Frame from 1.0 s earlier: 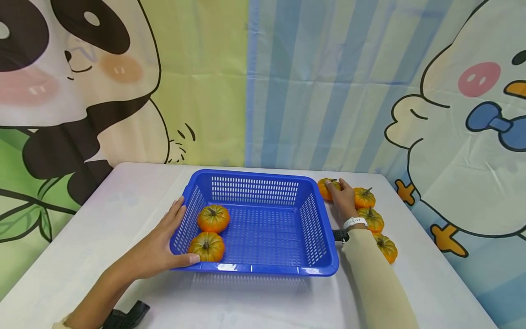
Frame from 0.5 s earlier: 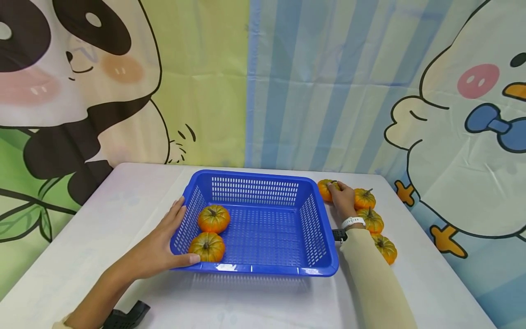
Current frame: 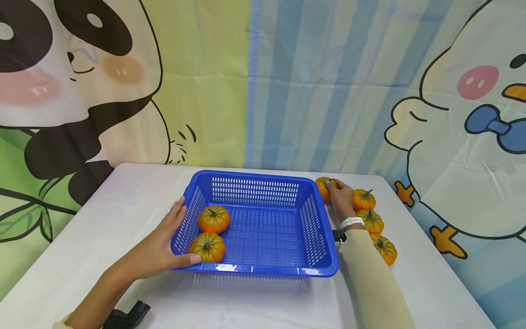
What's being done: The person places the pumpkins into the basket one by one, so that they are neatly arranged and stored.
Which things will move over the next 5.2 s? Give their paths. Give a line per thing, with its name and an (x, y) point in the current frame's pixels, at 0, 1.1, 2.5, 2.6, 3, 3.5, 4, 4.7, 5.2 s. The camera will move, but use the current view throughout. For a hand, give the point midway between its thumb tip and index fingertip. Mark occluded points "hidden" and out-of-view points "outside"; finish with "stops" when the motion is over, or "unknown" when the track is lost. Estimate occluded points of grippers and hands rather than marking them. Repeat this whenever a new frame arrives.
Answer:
small orange pumpkin: (325, 188) (327, 169) (285, 177) (282, 178) (269, 191) (260, 203) (255, 215) (253, 231) (255, 237)
right hand: (332, 180) (332, 159) (284, 167) (280, 168) (265, 180) (256, 193) (248, 205) (246, 223) (249, 228)

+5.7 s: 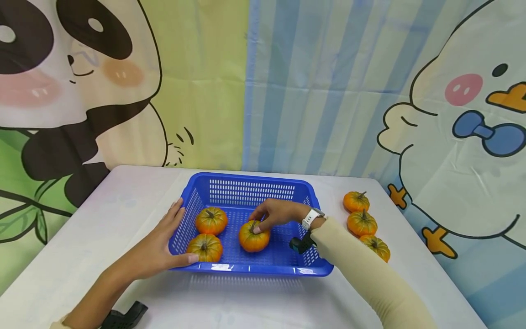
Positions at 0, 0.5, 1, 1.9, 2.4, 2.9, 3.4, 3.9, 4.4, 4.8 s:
small orange pumpkin: (255, 237) (251, 241) (246, 248) (242, 250) stops
right hand: (248, 229) (246, 234) (242, 237) (238, 229) (252, 206) (281, 194) (301, 195) (321, 203) (340, 214) (362, 220)

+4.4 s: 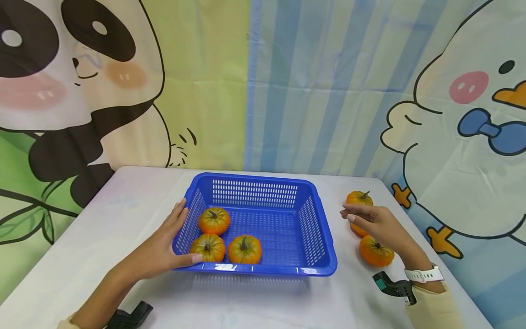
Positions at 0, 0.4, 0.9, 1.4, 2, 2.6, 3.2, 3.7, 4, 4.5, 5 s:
small orange pumpkin: (376, 250) (376, 250) (376, 250) (376, 250) (376, 252) (372, 254) (370, 250) (365, 244) (362, 239) (350, 228) (344, 223)
right hand: (343, 214) (365, 220) (385, 224) (383, 233) (379, 242) (375, 246) (374, 242) (369, 236) (366, 230) (356, 219) (351, 214)

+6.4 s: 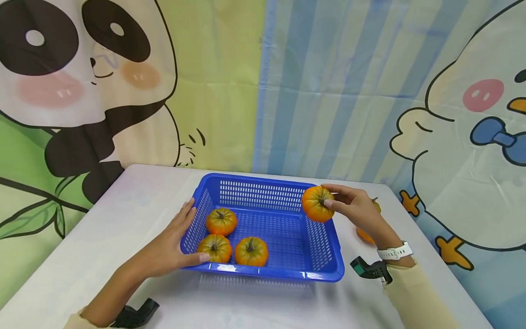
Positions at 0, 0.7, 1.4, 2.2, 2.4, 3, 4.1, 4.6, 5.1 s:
small orange pumpkin: (318, 204) (306, 188) (287, 183) (269, 190) (264, 193) (257, 204) (260, 218) (261, 218) (256, 222)
right hand: (322, 195) (309, 180) (289, 175) (266, 182) (261, 184) (252, 196) (254, 211) (256, 210) (252, 215)

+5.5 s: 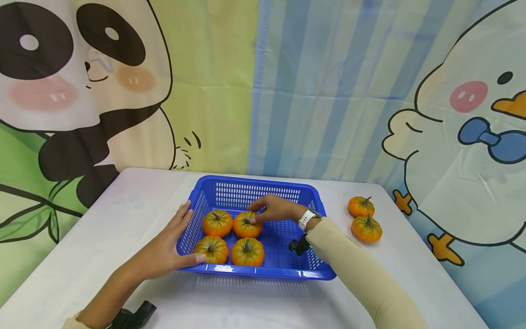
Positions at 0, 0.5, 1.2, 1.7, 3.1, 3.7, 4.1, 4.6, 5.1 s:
right hand: (246, 217) (248, 212) (254, 198) (264, 194) (304, 184) (317, 189) (334, 195) (357, 202) (374, 204)

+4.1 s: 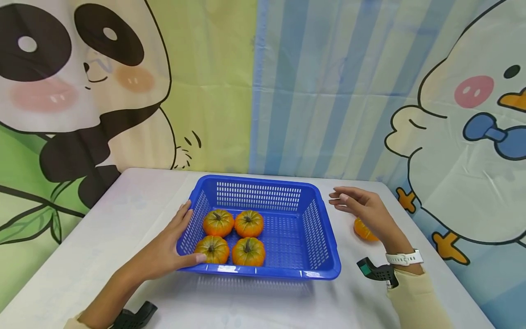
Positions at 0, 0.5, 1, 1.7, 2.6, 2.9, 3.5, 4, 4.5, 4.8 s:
small orange pumpkin: (367, 229) (367, 229) (367, 229) (370, 229) (364, 232) (364, 231) (357, 230) (353, 226) (348, 216) (344, 210)
right hand: (335, 195) (359, 201) (377, 203) (372, 215) (367, 222) (367, 222) (359, 220) (356, 215) (351, 207) (345, 200)

